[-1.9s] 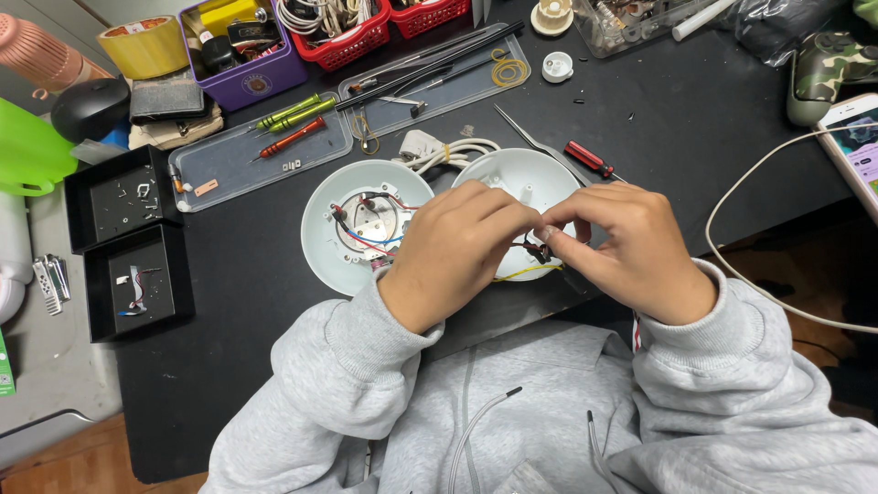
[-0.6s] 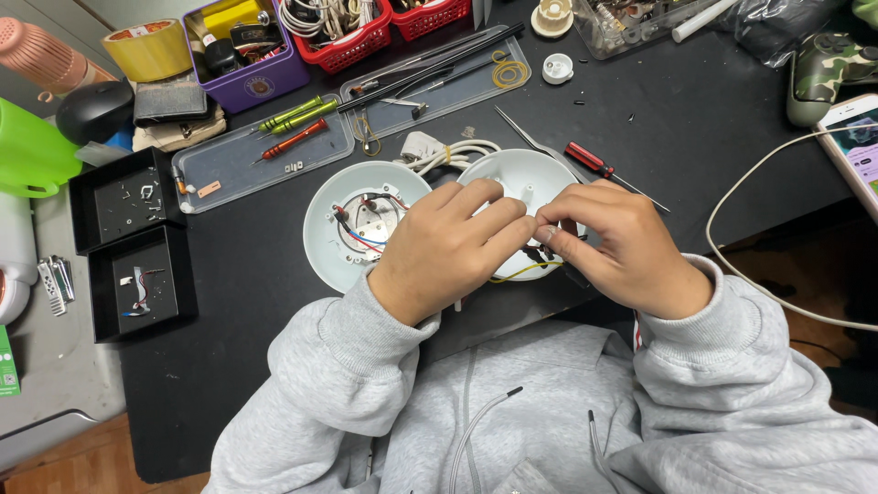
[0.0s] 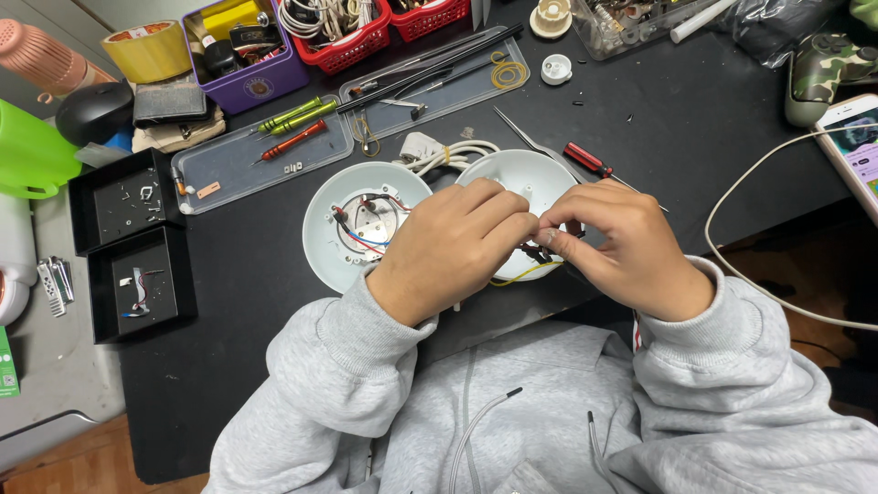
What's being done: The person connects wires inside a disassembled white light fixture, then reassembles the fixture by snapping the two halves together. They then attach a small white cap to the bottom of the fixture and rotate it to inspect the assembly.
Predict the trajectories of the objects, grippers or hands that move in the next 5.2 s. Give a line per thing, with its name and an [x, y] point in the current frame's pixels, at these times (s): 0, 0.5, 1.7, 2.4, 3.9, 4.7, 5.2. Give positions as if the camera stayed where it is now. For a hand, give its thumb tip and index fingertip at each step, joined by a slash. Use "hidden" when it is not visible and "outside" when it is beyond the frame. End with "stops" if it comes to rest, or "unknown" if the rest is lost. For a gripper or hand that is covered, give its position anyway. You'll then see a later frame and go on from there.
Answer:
bundle of thin colored wires: [535, 250] [536, 249] [531, 248] [528, 259] [518, 254] [522, 258] [522, 259]
left hand: [532, 221]/[525, 224] [527, 220]/[518, 225] [520, 228]/[514, 227] [522, 234]/[515, 232] [509, 242]/[500, 236] [508, 242]/[504, 240] [505, 244]/[503, 243]
right hand: [543, 227]/[543, 237] [552, 227]/[547, 238] [542, 235]/[536, 241] [531, 245]/[517, 252] [529, 240]/[531, 247] stops

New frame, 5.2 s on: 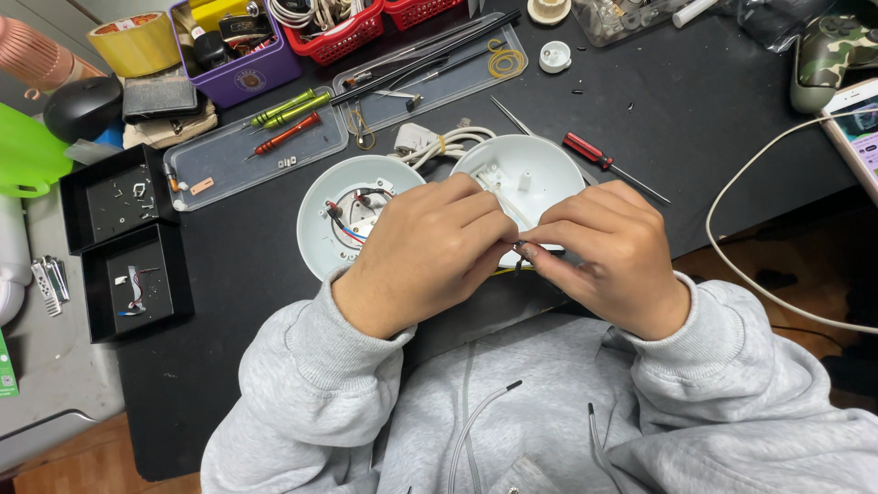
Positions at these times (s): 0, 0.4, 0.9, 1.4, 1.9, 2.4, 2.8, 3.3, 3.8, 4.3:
left hand: [501, 238]/[499, 238] [507, 239]/[500, 239] [509, 244]/[505, 239] [508, 245]/[504, 241] [508, 222]/[503, 220] [508, 222]/[505, 215] [510, 224]/[504, 218] [508, 220]/[503, 222] [492, 207]/[483, 243] [505, 203]/[481, 237]
right hand: [527, 232]/[531, 240] [529, 232]/[532, 243] [530, 236]/[529, 243] [528, 237]/[527, 241] [524, 228]/[521, 225] [527, 223]/[523, 222] [528, 222]/[524, 227] [530, 223]/[527, 230] [523, 226]/[522, 229] [524, 224]/[528, 223]

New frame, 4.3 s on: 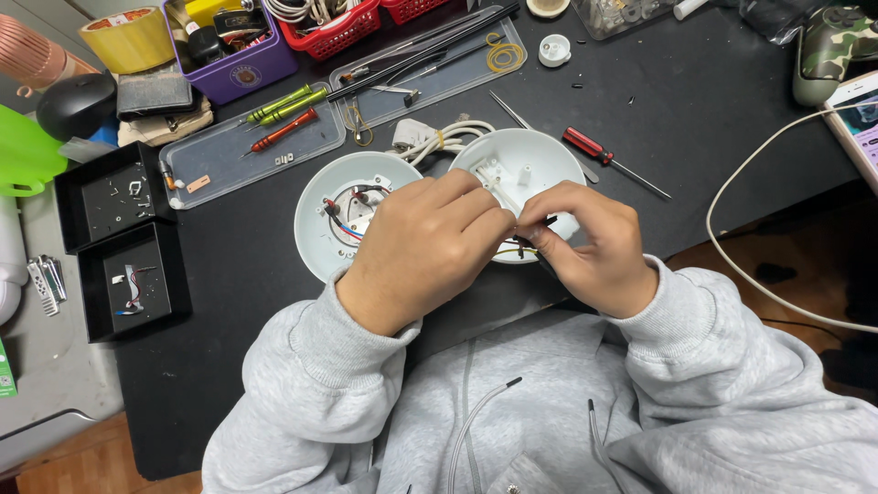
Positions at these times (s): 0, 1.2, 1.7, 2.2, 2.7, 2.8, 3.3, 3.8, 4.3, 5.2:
left hand: [505, 200]/[481, 234] [503, 203]/[497, 218] [509, 207]/[491, 225] [499, 208]/[489, 229] [505, 207]/[495, 227] [509, 209]/[493, 227] [510, 220]/[498, 219] [513, 228]/[499, 224] [514, 222]/[502, 228] [510, 217]/[495, 238]
right hand: [524, 221]/[528, 220] [522, 226]/[522, 224] [520, 227]/[523, 225] [520, 226]/[525, 226] [523, 228]/[528, 225] [523, 228]/[528, 225] [506, 235]/[529, 223] [524, 230]/[522, 247] [522, 236]/[526, 248] [517, 235]/[526, 246]

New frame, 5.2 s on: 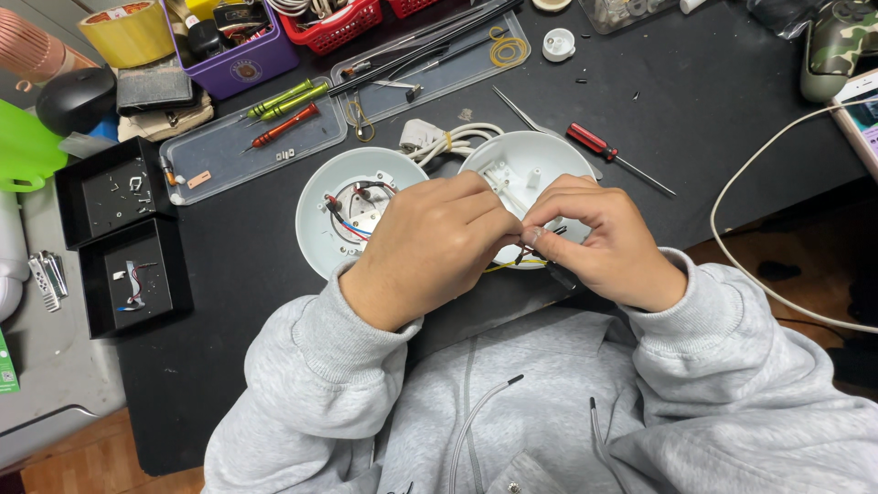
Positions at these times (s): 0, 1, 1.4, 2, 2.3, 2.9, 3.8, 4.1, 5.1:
left hand: [513, 214]/[497, 235] [505, 234]/[495, 221] [505, 233]/[489, 231] [510, 234]/[493, 232] [509, 233]/[492, 232] [514, 236]/[485, 240] [508, 229]/[487, 233] [489, 229]/[485, 223] [494, 212]/[486, 237]

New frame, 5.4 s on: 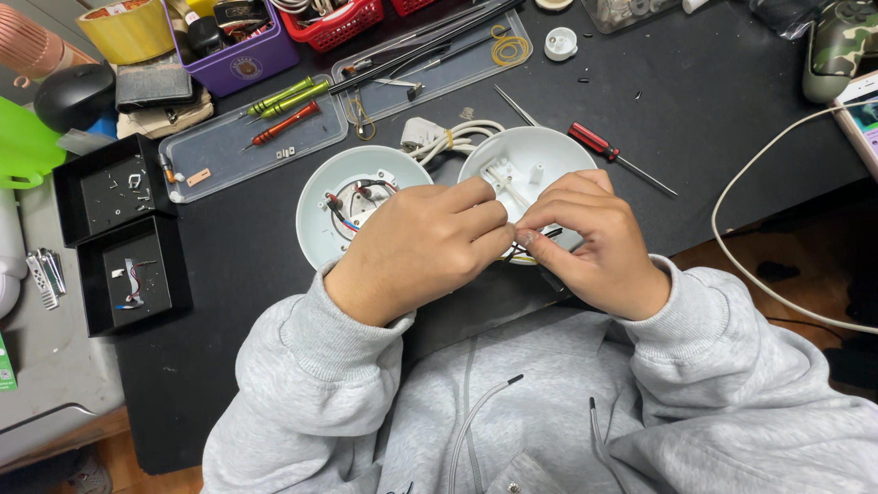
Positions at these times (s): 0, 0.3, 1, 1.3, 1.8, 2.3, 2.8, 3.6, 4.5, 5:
left hand: [490, 209]/[482, 241] [485, 213]/[479, 246] [509, 233]/[505, 208] [504, 230]/[486, 229] [516, 228]/[491, 231] [485, 233]/[485, 249] [490, 236]/[486, 252] [520, 220]/[495, 231] [499, 199]/[501, 230] [506, 206]/[501, 227]

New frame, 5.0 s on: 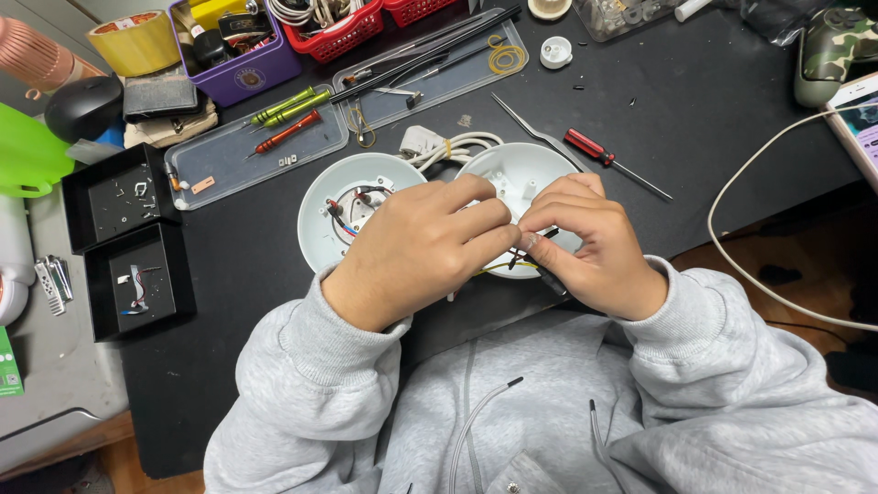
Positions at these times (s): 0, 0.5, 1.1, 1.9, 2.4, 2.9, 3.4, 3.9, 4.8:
bundle of thin colored wires: [517, 252] [515, 254] [517, 257] [513, 258] [515, 255] [489, 266] stops
left hand: [502, 210]/[497, 232] [499, 215]/[500, 237] [495, 212]/[495, 232] [482, 243]/[503, 234] [488, 239]/[497, 231] [491, 219]/[455, 86] [441, 243]/[281, 59] [408, 234]/[201, 55] [384, 252]/[148, 55]
right hand: [515, 237]/[522, 245] [514, 235]/[523, 245] [512, 240]/[522, 246] [516, 247]/[519, 242] [530, 229]/[524, 220] [577, 196]/[571, 130] [696, 151]/outside [727, 131]/outside [709, 139]/outside

